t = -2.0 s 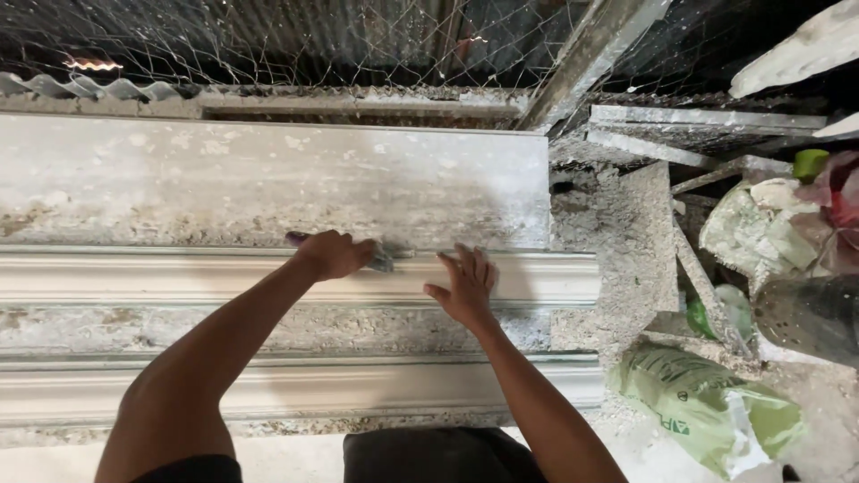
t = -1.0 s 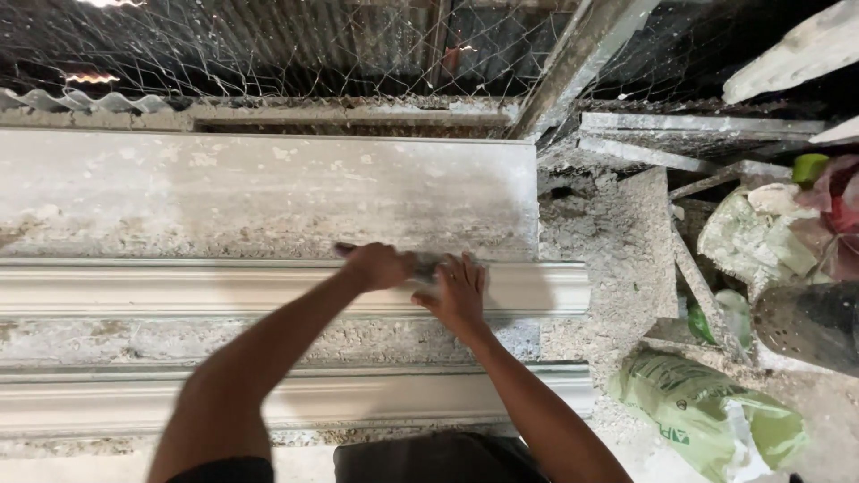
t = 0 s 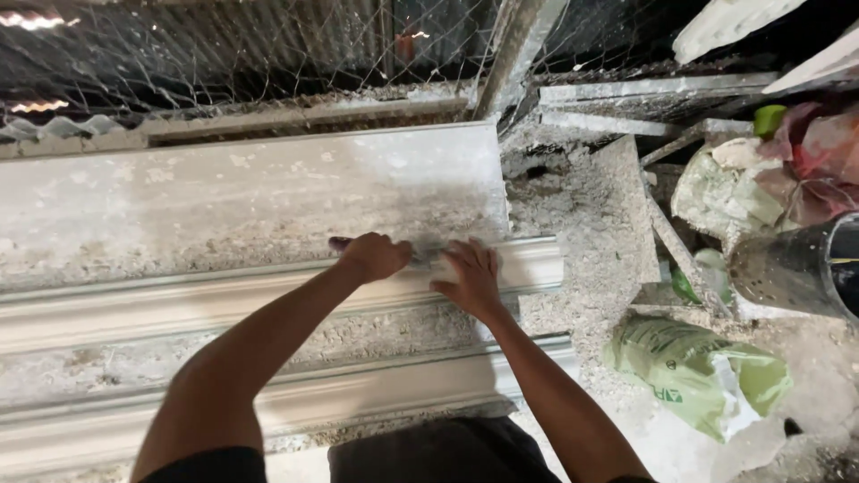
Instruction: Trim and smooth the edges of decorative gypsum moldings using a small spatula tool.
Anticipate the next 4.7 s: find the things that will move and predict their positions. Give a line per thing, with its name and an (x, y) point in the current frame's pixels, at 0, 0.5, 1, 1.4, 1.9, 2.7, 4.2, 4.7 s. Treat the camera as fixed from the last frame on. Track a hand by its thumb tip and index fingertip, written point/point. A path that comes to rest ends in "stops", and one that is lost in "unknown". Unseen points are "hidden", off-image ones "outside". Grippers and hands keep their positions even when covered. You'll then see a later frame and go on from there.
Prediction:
small metal spatula with purple handle: (384, 252) (377, 248) (373, 255) (381, 254) (390, 256) (412, 255) (449, 254) (476, 254)
left hand: (394, 258)/(399, 251) (389, 258)/(393, 254) (386, 260)/(391, 255) (398, 259)/(401, 255) (406, 262)/(405, 260) (434, 260)/(431, 253) (458, 259)/(457, 256) (482, 256)/(481, 259)
right hand: (429, 285)/(442, 251) (438, 290)/(449, 254) (445, 291)/(457, 253) (445, 290)/(460, 253) (440, 289)/(457, 256) (486, 286)/(494, 250) (488, 284)/(502, 255) (507, 285)/(518, 252)

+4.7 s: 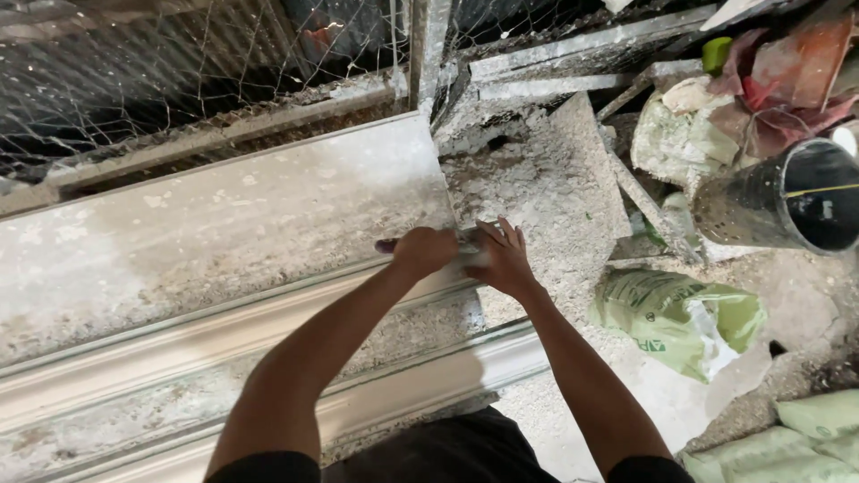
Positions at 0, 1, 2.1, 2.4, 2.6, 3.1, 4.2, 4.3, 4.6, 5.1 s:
small metal spatula with purple handle: (429, 246) (429, 251) (451, 243) (450, 246) (427, 252) (455, 249) (455, 243) (437, 246) (446, 244) (471, 243)
left hand: (435, 247)/(435, 250) (441, 244)/(441, 247) (457, 242)/(456, 250) (461, 244)/(459, 249) (441, 247)/(441, 257) (464, 243)/(463, 252) (466, 240)/(464, 247) (451, 245)/(449, 252) (456, 242)/(456, 246) (474, 244)/(472, 254)
right hand: (465, 272)/(472, 237) (467, 278)/(490, 234) (468, 279)/(496, 232) (464, 279)/(493, 235) (464, 280)/(492, 232) (460, 278)/(496, 225) (454, 278)/(497, 239) (458, 280)/(498, 242) (456, 284)/(498, 243) (460, 282)/(504, 245)

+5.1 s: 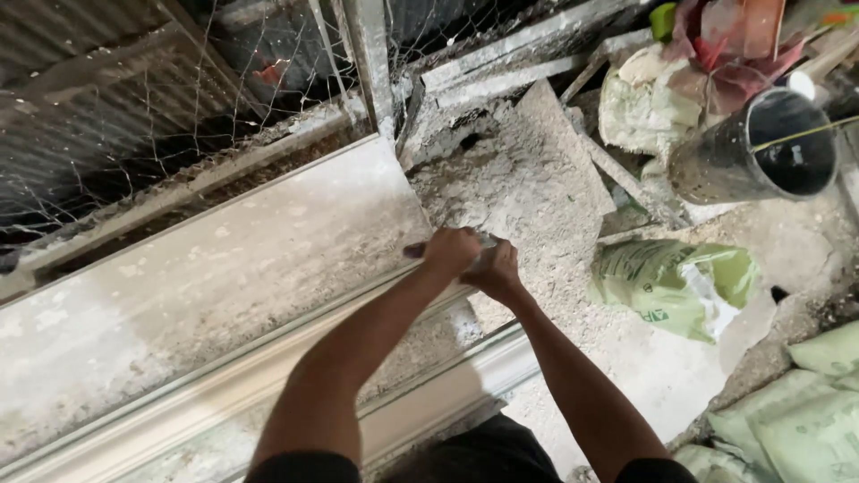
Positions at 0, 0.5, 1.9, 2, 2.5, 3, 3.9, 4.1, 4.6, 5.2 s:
small metal spatula with purple handle: (452, 247) (427, 258) (390, 177) (409, 188) (389, 182) (413, 197) outside outside outside outside
left hand: (456, 248)/(456, 258) (443, 248)/(444, 257) (400, 181)/(396, 176) (427, 187)/(423, 179) (406, 183)/(403, 183) (433, 217)/(428, 222) outside outside outside outside
right hand: (451, 286)/(490, 244) (453, 284)/(493, 245) (458, 276)/(495, 234) (457, 276)/(493, 234) (458, 273)/(491, 231) (456, 270)/(493, 229) (391, 325)/(400, 304) (274, 482)/(276, 470) outside outside

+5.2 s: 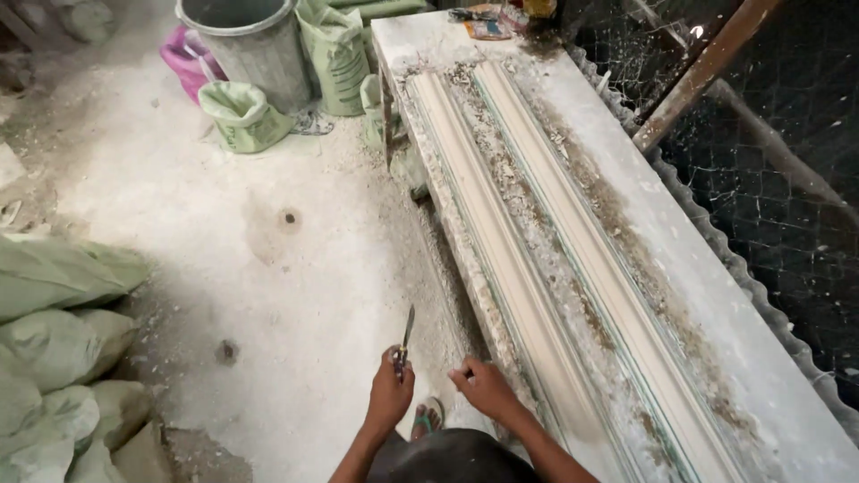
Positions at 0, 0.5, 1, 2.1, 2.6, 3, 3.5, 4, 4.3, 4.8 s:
small metal spatula with purple handle: (404, 343) (387, 181) (399, 49) (421, 39) (423, 41) (419, 38) (418, 37) (416, 45) (416, 40) (410, 38)
left hand: (408, 367)/(400, 347) (387, 208)/(386, 191) (401, 62)/(399, 48) (426, 46)/(420, 45) (428, 48)/(421, 48) (427, 46)/(420, 42) (422, 50)/(417, 39) (420, 55)/(415, 43) (418, 53)/(415, 41) (416, 44)/(409, 38)
right hand: (452, 373)/(464, 384) (452, 211)/(453, 215) (437, 84)/(438, 87) (428, 60)/(437, 47) stops

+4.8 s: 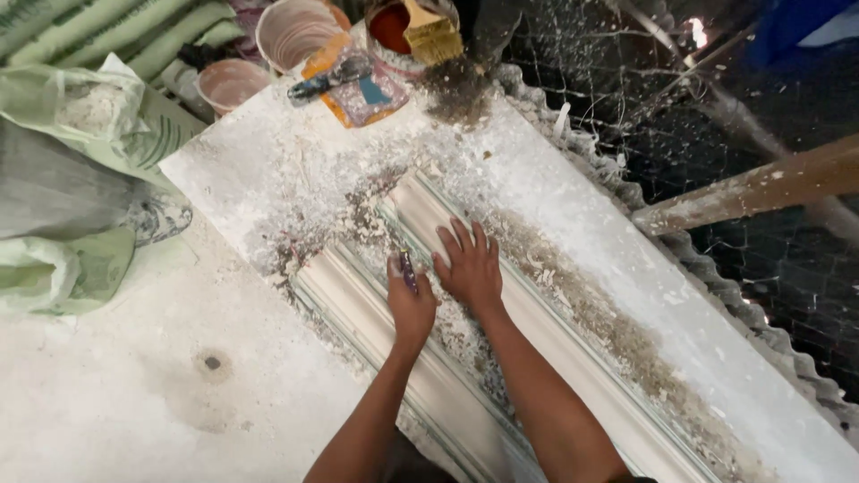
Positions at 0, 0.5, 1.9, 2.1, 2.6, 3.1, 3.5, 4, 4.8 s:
small metal spatula with purple handle: (404, 260) (365, 277) (368, 168) (369, 171) (380, 180) (387, 184) (388, 184) (396, 202) (404, 203)
left hand: (423, 275)/(401, 255) (363, 304)/(358, 284) (333, 163)/(347, 171) (335, 167)/(346, 175) (343, 173)/(357, 180) (350, 178)/(365, 186) (348, 177)/(363, 186) (359, 192)/(374, 198) (368, 202)/(383, 209)
right hand: (436, 262)/(441, 235) (434, 259)/(450, 228) (431, 243)/(466, 245) (427, 240)/(465, 246) (430, 233)/(466, 242) stops

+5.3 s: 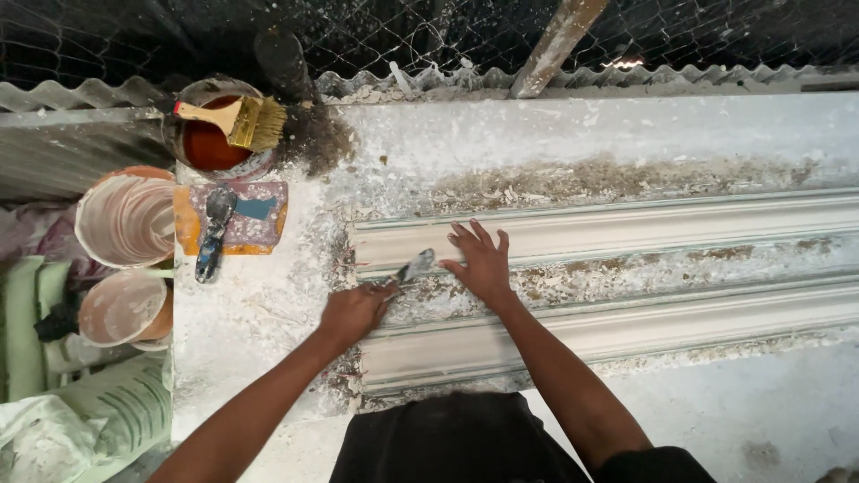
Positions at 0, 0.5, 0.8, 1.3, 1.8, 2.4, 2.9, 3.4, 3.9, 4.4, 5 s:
small metal spatula with purple handle: (401, 275) (394, 272) (401, 269) (407, 269) (419, 267) (433, 268) (445, 266) (449, 266) (456, 270) (468, 270) (473, 269)
left hand: (380, 302)/(389, 293) (378, 302)/(388, 290) (384, 297)/(395, 288) (389, 299)/(399, 288) (402, 294)/(411, 284) (413, 296)/(424, 284) (427, 294)/(434, 287) (439, 295)/(443, 286) (451, 295)/(458, 284) (456, 299)/(462, 289) (462, 296)/(471, 286)
right hand: (437, 263)/(448, 236) (444, 262)/(449, 234) (449, 259)/(455, 231) (448, 260)/(456, 231) (450, 259)/(453, 231) (467, 259)/(474, 229) (476, 258)/(484, 229) (482, 258)/(486, 228) (500, 258)/(502, 229) (502, 260)/(510, 230) (507, 258)/(516, 227)

